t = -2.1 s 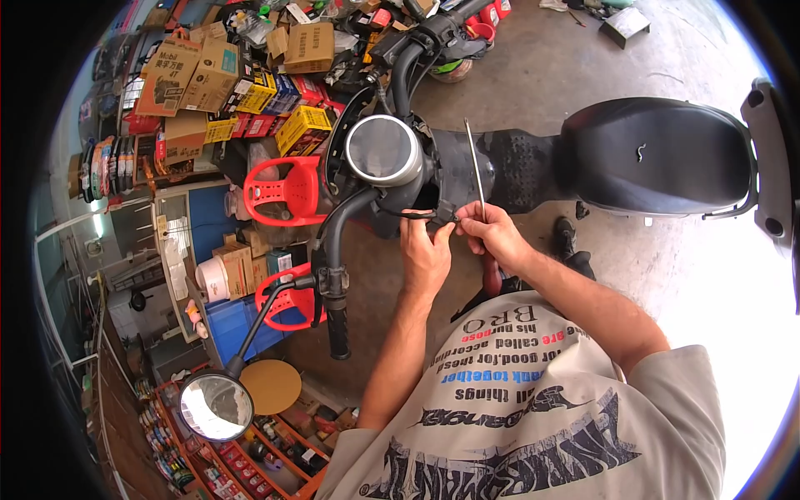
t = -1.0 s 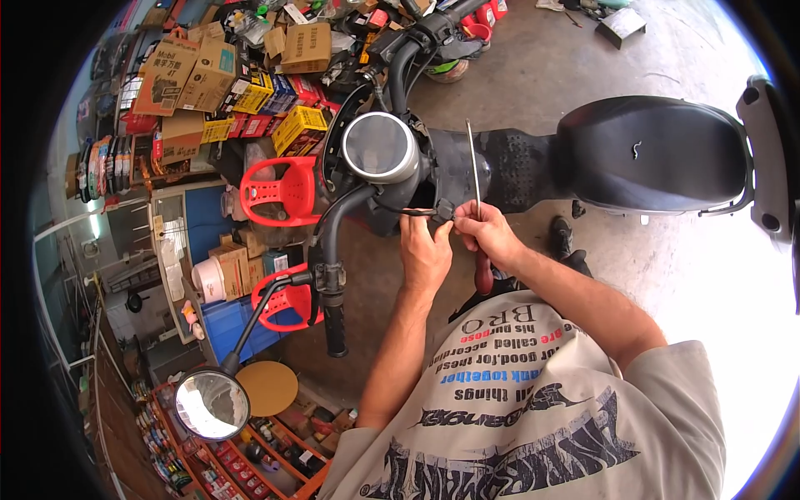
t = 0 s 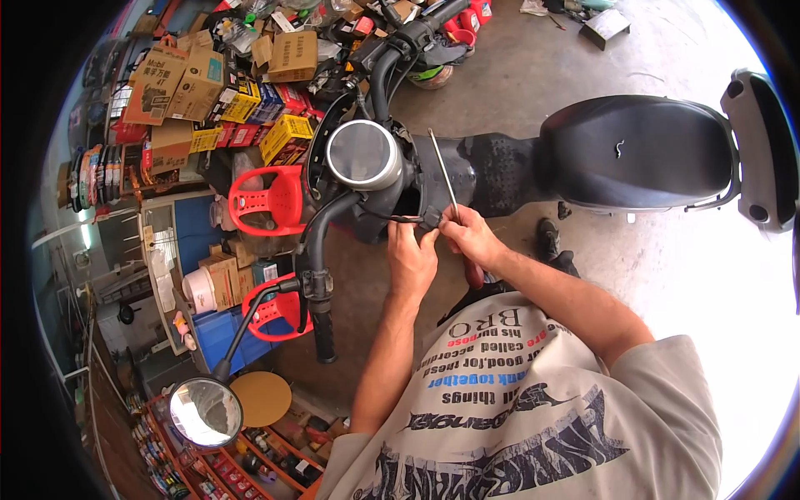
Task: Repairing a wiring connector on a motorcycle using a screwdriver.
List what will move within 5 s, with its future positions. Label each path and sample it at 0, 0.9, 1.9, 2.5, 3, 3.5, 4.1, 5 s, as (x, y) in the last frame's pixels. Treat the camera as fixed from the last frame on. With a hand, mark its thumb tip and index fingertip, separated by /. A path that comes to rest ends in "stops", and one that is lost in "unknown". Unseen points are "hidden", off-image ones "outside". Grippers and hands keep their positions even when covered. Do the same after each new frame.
long red-handled screwdriver: (455, 210) (466, 211) (461, 217) (517, 220) (553, 189) (648, 146) (636, 137) (637, 144)
left hand: (432, 229)/(420, 219) (433, 228)/(418, 216) (432, 233)/(419, 222) (436, 231)/(427, 216) (437, 228)/(427, 212) (440, 231)/(430, 210) (438, 233)/(427, 222) (423, 249)/(403, 228)
right hand: (442, 226)/(444, 229) (446, 227)/(445, 226) (445, 233)/(441, 229) (504, 219)/(504, 211) (545, 204)/(551, 179) (640, 155)/(645, 140) (630, 151)/(634, 134) (605, 176)/(610, 155)

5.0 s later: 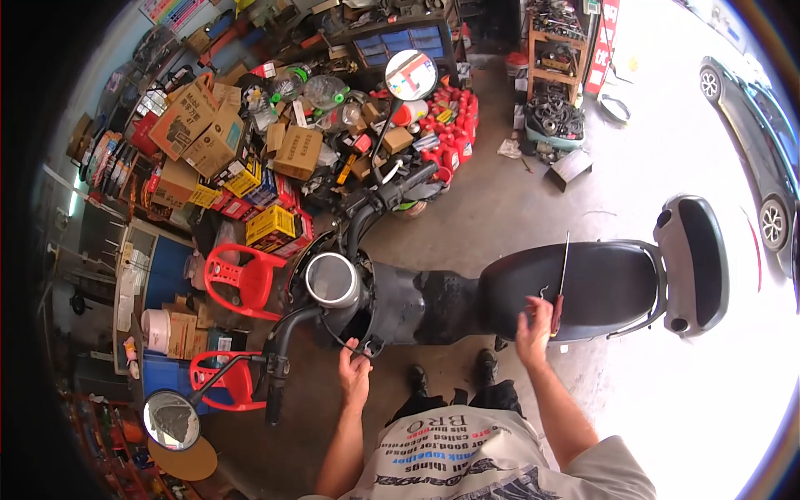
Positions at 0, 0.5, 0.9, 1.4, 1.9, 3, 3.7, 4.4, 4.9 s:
left hand: (367, 360)/(354, 340) (386, 390)/(384, 378) (403, 411)/(406, 403) (498, 409)/(500, 402) (645, 382)/(644, 376) (710, 265)/(707, 265) (655, 214)/(650, 215) (624, 215)/(622, 217) (492, 156)/(490, 158)
right hand: (526, 316)/(530, 300) (468, 378)/(468, 364) (477, 437)/(481, 427) (555, 445)/(559, 437) (631, 436)/(630, 432) (734, 345)/(733, 343) (713, 222)/(710, 227) (597, 116)/(598, 119) (565, 118)/(566, 119)

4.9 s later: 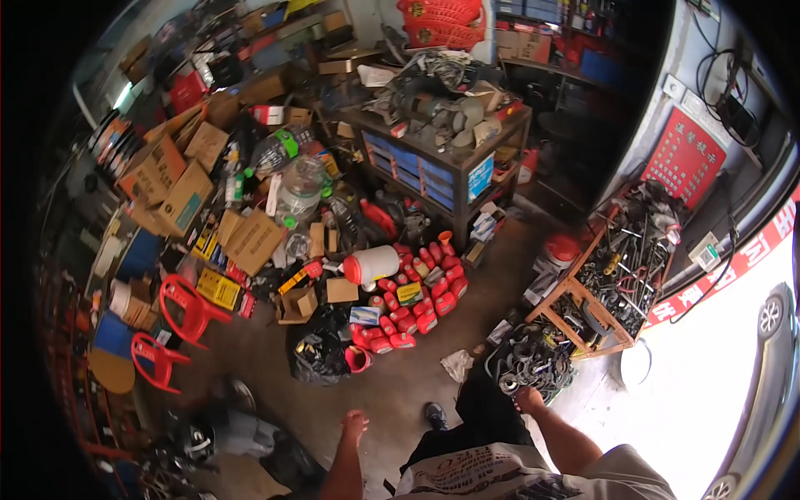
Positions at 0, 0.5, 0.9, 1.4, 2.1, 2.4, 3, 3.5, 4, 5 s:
scooter handlebar with round gauge and mirrors: (194, 441) (194, 441) (194, 441) (194, 441) (194, 441) (194, 441) (194, 441) (173, 462) (171, 458) (165, 458)
left hand: (364, 418)/(365, 416) (375, 378)/(377, 377) (349, 343)/(347, 346) (336, 329)/(334, 334) (387, 366)/(390, 370) (377, 379)/(375, 375) (267, 475)/(267, 474) (215, 470)/(221, 462) (181, 425)/(188, 423) (161, 406)/(161, 402)
right hand: (514, 402)/(516, 401) (505, 275)/(508, 275) (489, 199)/(492, 202) (488, 198)/(488, 208) (452, 235)/(449, 233) (414, 306)/(420, 313) (344, 333)/(347, 334) (300, 359)/(306, 356) (282, 351)/(286, 353) (313, 385)/(319, 384)

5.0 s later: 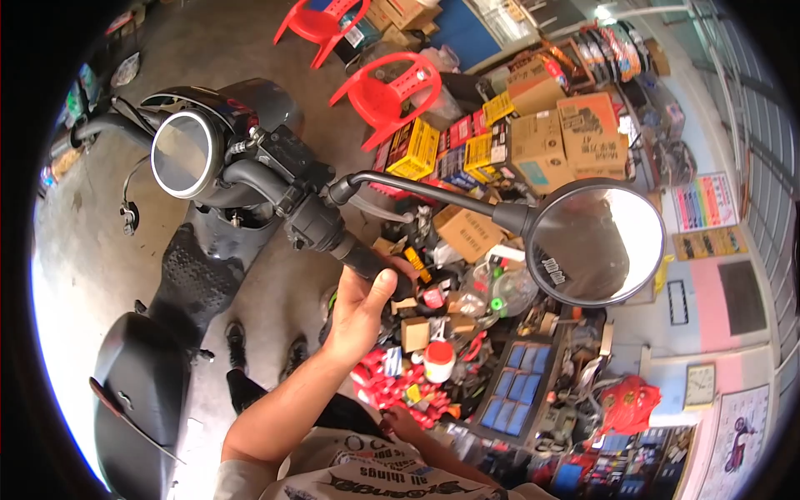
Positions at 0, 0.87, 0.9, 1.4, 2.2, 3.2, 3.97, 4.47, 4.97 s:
scooter handlebar with round gauge and mirrors: (186, 154) (175, 161) (177, 160) (174, 165) (176, 162) (175, 158) (180, 134) stops
left hand: (386, 273)/(387, 257) (383, 280)/(381, 260) (384, 280)/(382, 260) (384, 281)/(382, 260) (382, 282)/(378, 260) (375, 286)/(374, 268) (320, 298)/(324, 295) (306, 215)/(299, 214) (313, 192)/(312, 196)
right hand: (383, 415)/(383, 417) (395, 403)/(395, 408) (395, 403)/(395, 406) (397, 404)/(397, 406) (393, 401)/(394, 403) (379, 396)/(378, 400) (385, 376)/(381, 377) (424, 320)/(422, 315) (437, 194)/(433, 193)

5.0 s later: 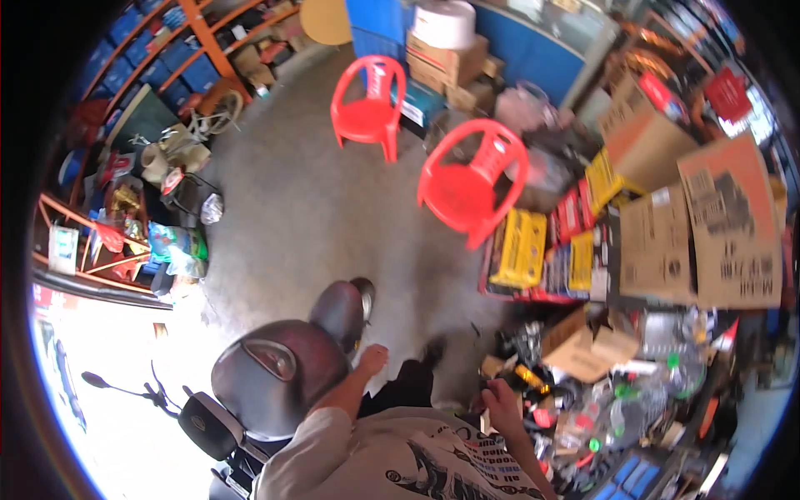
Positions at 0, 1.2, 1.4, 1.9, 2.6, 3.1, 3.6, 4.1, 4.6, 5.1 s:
black wiring connector with cable: (200, 452) (200, 452) (200, 452) (200, 452) (200, 452) (200, 452) (200, 452) (200, 452) (184, 426) (167, 416)
small thin screwdriver: hidden (336, 248) (326, 230) (267, 195) (160, 278) (142, 356) (172, 402) (213, 449) (205, 428) (198, 404)
scooter handlebar with round gauge and mirrors: (210, 424) (210, 424) (210, 424) (210, 424) (210, 424) (210, 424) (218, 447) (213, 442) (219, 451) (209, 461)
left hand: (375, 352)/(376, 354) (342, 335)/(342, 336) (317, 294)/(317, 295) (230, 208)/(238, 204) (154, 285)/(158, 285) (160, 374)/(165, 377) (177, 436)/(188, 439) (165, 417)/(170, 418) (149, 385)/(159, 387) (142, 370)/(158, 388)
right hand: (480, 393)/(478, 386) (335, 244)/(336, 248) (323, 228)/(325, 231) (268, 188)/(269, 191) (160, 275)/(164, 277) (142, 357)/(146, 358) (167, 420)/(170, 418) (206, 442)/(210, 441) (214, 405)/(232, 410) (201, 399)/(217, 401)

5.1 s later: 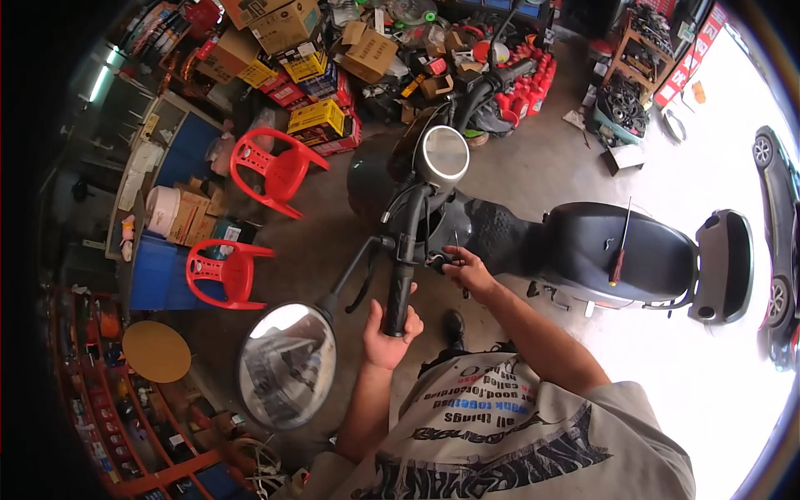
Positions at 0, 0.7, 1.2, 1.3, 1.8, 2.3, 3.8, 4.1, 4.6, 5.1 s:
black wiring connector with cable: (442, 259) (501, 245) (502, 231) (506, 229) (512, 223) (499, 231) (467, 199) stops
small thin screwdriver: (466, 285) (509, 239) (502, 227) (507, 233) (505, 225) (494, 226) (471, 204) (468, 202) (469, 203) hidden
left hand: (381, 304)/(413, 290) (464, 255)/(470, 241) (461, 226)/(476, 227) (461, 222)/(478, 224) (463, 216)/(481, 217) (473, 231)/(474, 226) (432, 178)/(445, 188) stops
right hand: (446, 269)/(444, 251) (498, 251)/(490, 244) (497, 231)/(488, 242) (503, 228)/(490, 239) (495, 246)/(504, 220) (485, 248)/(485, 227) (483, 215)/(474, 201) (477, 215)/(467, 198) (479, 217)/(470, 202) (475, 219)/(465, 206)

